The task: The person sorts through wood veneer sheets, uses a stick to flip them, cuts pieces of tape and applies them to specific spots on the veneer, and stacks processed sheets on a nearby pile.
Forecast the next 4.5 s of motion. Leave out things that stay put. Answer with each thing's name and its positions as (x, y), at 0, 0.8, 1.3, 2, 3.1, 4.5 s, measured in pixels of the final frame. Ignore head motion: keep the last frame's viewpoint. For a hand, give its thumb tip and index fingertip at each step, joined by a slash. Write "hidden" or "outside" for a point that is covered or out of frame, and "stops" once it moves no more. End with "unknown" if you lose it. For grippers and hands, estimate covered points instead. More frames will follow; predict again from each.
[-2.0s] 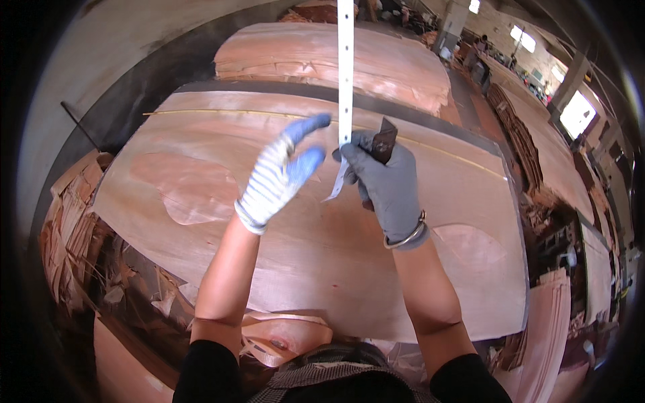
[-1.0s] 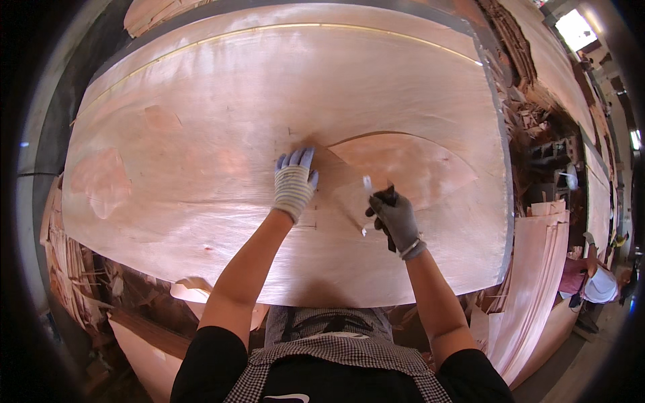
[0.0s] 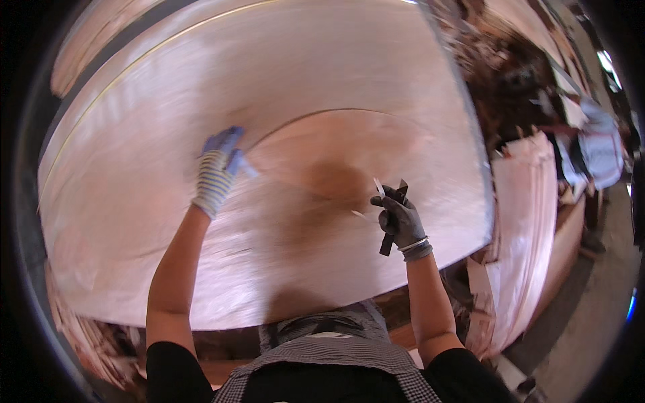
black knife: (393, 217) (430, 140) (431, 158) (344, 108) (272, 228) (110, 249)
cut length of white tape: (377, 193) (419, 140) (421, 154) (417, 140) (417, 140) hidden
left hand: (244, 153)/(247, 133) (405, 142)/(411, 125) (416, 167)/(424, 156) (318, 129)/(325, 111) (40, 245)/(40, 222) (72, 233)/(73, 224)
right hand: (388, 194)/(381, 193) (418, 132)/(416, 138) (426, 159)/(426, 161) (331, 117)/(335, 122) (257, 229)/(261, 230) (99, 234)/(106, 233)

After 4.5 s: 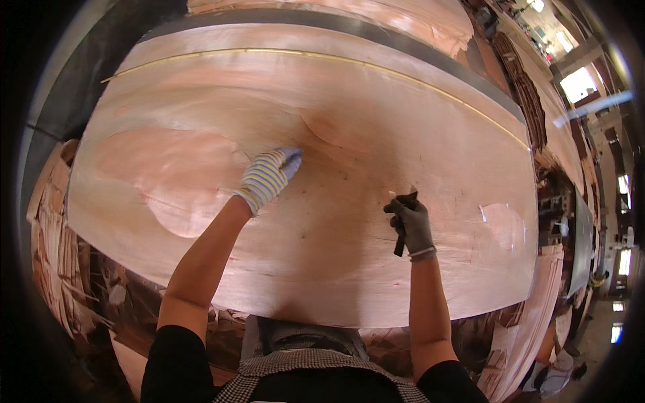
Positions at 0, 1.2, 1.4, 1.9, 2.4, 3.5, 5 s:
black knife: (405, 220) (328, 112) (324, 118) (343, 124) (400, 183) (512, 326) (237, 144)
long white perforated tape strand: (593, 107) (593, 107) (593, 107) (593, 107) (593, 107) (619, 210) hidden
cut length of white tape: (393, 197) (311, 110) (306, 113) (326, 126) (337, 150) stops
cut length of white tape: hidden hidden hidden hidden hidden (431, 337) (226, 145)
left hand: (298, 158)/(299, 150) (299, 124)/(303, 117) (296, 115)/(300, 107) (326, 129)/(332, 120) (340, 133)/(340, 131) (566, 285)/(573, 226) (187, 165)/(192, 151)
right hand: (396, 198)/(394, 202) (314, 108)/(315, 117) (311, 116)/(311, 122) (339, 125)/(342, 130) (390, 180)/(389, 185) (529, 301)/(525, 278) (227, 144)/(227, 151)

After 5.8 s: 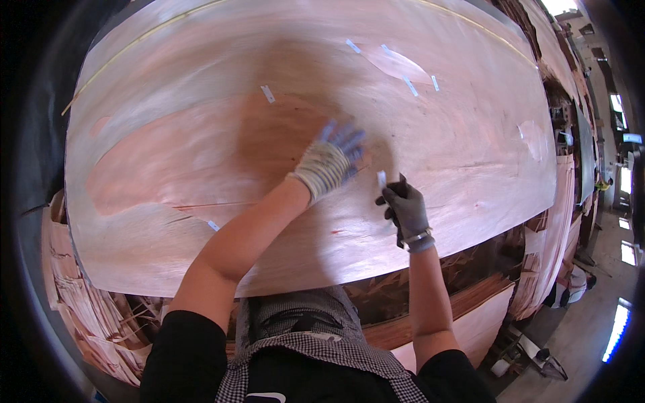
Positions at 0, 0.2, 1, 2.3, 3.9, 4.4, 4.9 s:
black knife: (402, 191) (386, 180) (281, 195) (99, 170) hidden (557, 287) (365, 201)
cut length of white tape: (383, 185) (369, 183) (258, 187) (93, 180) hidden hidden hidden
left hand: (348, 161)/(359, 143) (340, 149)/(341, 123) (183, 212)/(176, 195) (91, 191)/(90, 182) (337, 197)/(362, 167) (613, 257)/(611, 240) (262, 198)/(264, 176)
right hand: (386, 189)/(384, 190) (372, 178)/(371, 182) (263, 190)/(265, 191) (97, 177)/(103, 177) unknown

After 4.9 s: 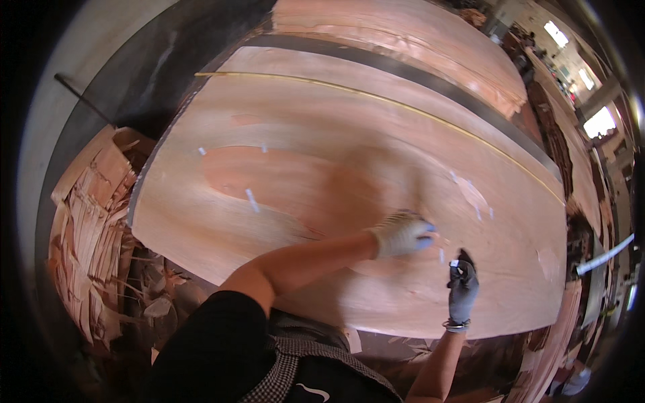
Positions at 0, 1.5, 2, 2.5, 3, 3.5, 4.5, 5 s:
long bamboo stick: (413, 109) (413, 109) (413, 109) (413, 109) (413, 109) (413, 109) (296, 60) (226, 51)
black knife: (464, 262) (266, 144) (264, 298) (211, 310) (167, 234) (173, 221) (156, 180) (142, 109)
left hand: (429, 241)/(428, 231) (245, 127)/(248, 119) (238, 108)/(242, 107) (145, 215)/(144, 205) (144, 220)/(146, 211) (127, 199)/(133, 193) (206, 94)/(209, 93) (200, 86)/(206, 90)
right hand: (455, 269)/(456, 259) (258, 149)/(268, 153) (258, 291)/(261, 296) (207, 308)/(211, 305) (163, 231)/(166, 236) (169, 217)/(176, 223) (158, 175)/(163, 177) (153, 101)/(160, 104)

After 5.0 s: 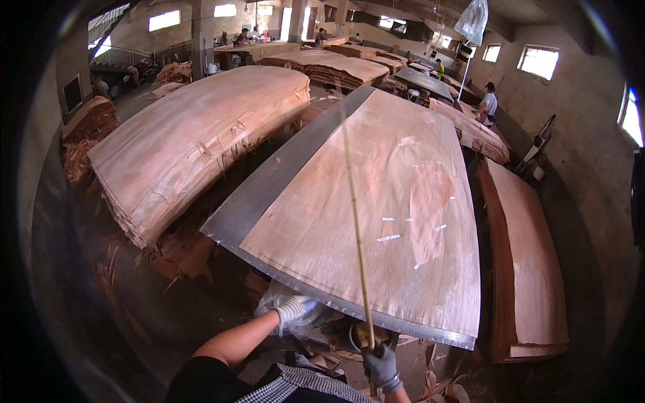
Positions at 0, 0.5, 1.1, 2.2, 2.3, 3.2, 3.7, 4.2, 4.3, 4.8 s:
large wood veneer sheet: (383, 201) (381, 201) (411, 205) (444, 221) (466, 230) (526, 273) (529, 277) (528, 275) (527, 273) (522, 280)
long bamboo stick: (356, 217) (209, 246) (347, 294) (503, 325) (519, 333) (579, 331) hidden hidden hidden hidden
black knife: (373, 375) hidden hidden (497, 358) (512, 362) (581, 333) (587, 326) (577, 334) (577, 333) (569, 340)
left hand: (315, 305)/(314, 301) (267, 249)/(262, 243) (310, 229)/(320, 228) (422, 295)/(421, 299) (452, 300)/(450, 305) (539, 323)/(532, 330) (514, 332)/(510, 331) (520, 338)/(519, 336) (523, 338)/(521, 336) (517, 337)/(512, 337)
right hand: (365, 354)/(365, 344) outside/(346, 400) (351, 395)/(352, 394) (505, 337)/(499, 341) (519, 341)/(515, 344) (578, 330)/(578, 331) (585, 326)/(585, 327) (576, 331)/(576, 332) (575, 331)/(575, 332) (567, 339)/(566, 339)

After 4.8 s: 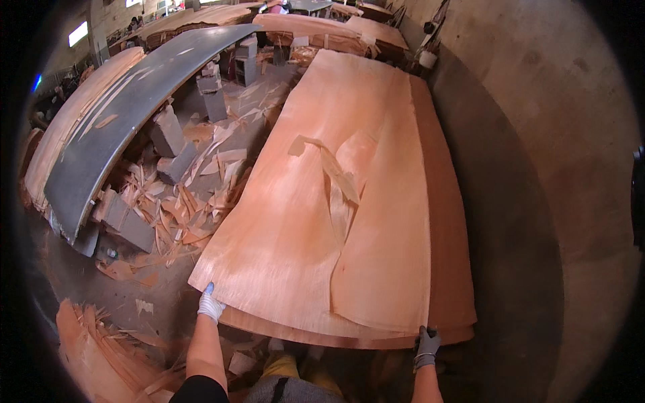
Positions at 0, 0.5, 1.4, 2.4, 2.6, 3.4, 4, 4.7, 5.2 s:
large wood veneer sheet: (338, 191) (333, 200) (328, 199) (322, 241) (324, 251) (317, 248) (349, 218) (393, 228) (393, 228)
long bamboo stick: hidden hidden hidden hidden hidden hidden (389, 337) (448, 238) (414, 236)
left hand: (209, 284)/(216, 282) (215, 289)/(223, 289) (219, 295)/(223, 293) (232, 299)/(233, 302) (229, 299)/(229, 301) (223, 300)/(232, 308) (304, 328)/(303, 318) (303, 323)/(295, 318) (352, 265)/(361, 256)
right hand: (420, 330)/(422, 330) (417, 331)/(419, 331) (416, 327)/(417, 327) (423, 330)/(425, 327) (420, 331)/(423, 329) (407, 348)/(417, 340) (383, 349)/(385, 348) (450, 347)/(451, 348) (396, 330)/(398, 329)

